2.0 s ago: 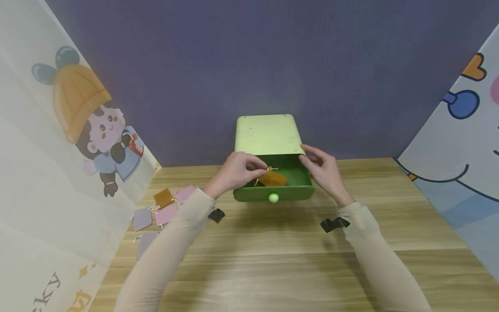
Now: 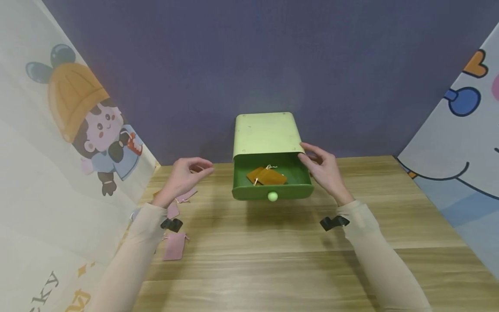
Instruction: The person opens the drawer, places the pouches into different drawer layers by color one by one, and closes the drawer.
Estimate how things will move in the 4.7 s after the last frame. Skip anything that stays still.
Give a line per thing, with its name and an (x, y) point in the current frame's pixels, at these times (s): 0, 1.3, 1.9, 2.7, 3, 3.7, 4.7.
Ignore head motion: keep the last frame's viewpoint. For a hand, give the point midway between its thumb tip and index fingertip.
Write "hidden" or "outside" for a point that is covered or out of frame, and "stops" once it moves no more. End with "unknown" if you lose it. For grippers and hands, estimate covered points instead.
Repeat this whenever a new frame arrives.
left hand: (214, 170) (181, 184) (171, 188) (163, 195) (163, 196) (164, 200) (161, 189)

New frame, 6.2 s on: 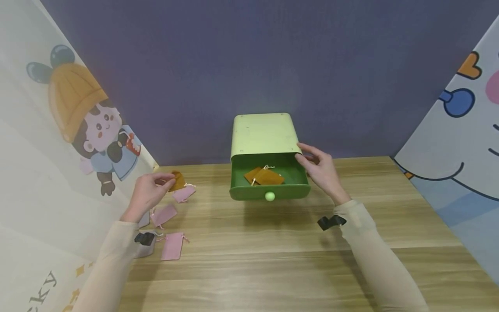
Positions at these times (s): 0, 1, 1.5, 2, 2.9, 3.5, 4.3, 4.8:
orange drawstring pouch: (177, 180) (186, 176) (194, 172) (205, 168) (241, 163) (259, 169) (261, 176) (260, 175)
left hand: (173, 180) (184, 176) (192, 173) (204, 169) (240, 163) (260, 167) stops

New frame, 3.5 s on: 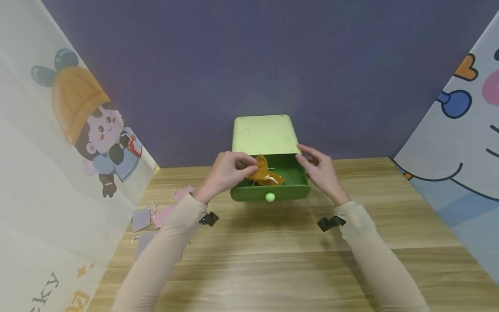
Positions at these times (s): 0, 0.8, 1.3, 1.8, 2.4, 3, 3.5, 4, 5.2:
left hand: (260, 168) (262, 167) (261, 167) (260, 174) (268, 199) (274, 211) (274, 206) (272, 201) (270, 193)

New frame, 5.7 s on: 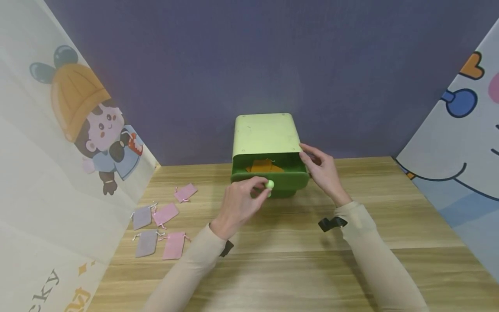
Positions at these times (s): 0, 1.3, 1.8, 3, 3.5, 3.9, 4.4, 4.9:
green drawer with round knob: (270, 175) (269, 167) (269, 166) (268, 160) stops
left hand: (272, 188) (271, 174) (270, 172) (270, 166) (270, 166) (269, 166) (265, 174) (268, 181)

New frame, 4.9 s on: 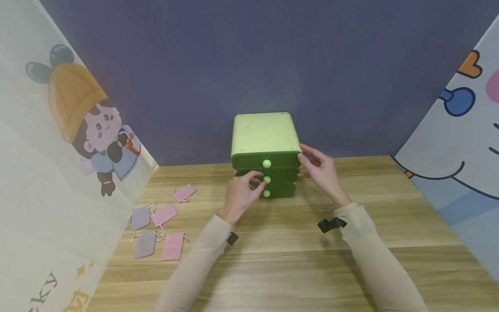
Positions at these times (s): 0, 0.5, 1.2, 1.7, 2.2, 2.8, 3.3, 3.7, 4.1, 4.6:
green drawer with round knob: (267, 177) (267, 177) (267, 177) (268, 178) (267, 180) (267, 183) (268, 185) (269, 187) (269, 190) (270, 194)
left hand: (267, 180) (268, 182) (270, 182) (271, 183) (271, 186) (271, 188) (272, 192) (272, 195) (273, 201) (274, 207)

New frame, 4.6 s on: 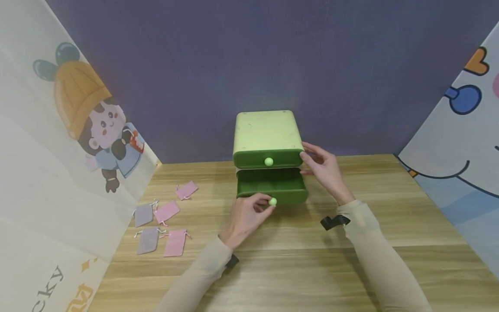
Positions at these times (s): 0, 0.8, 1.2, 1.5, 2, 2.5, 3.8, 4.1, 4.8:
left hand: (276, 204) (276, 210) (276, 211) (275, 211) (275, 211) (273, 214) (229, 217) (214, 221) (190, 233)

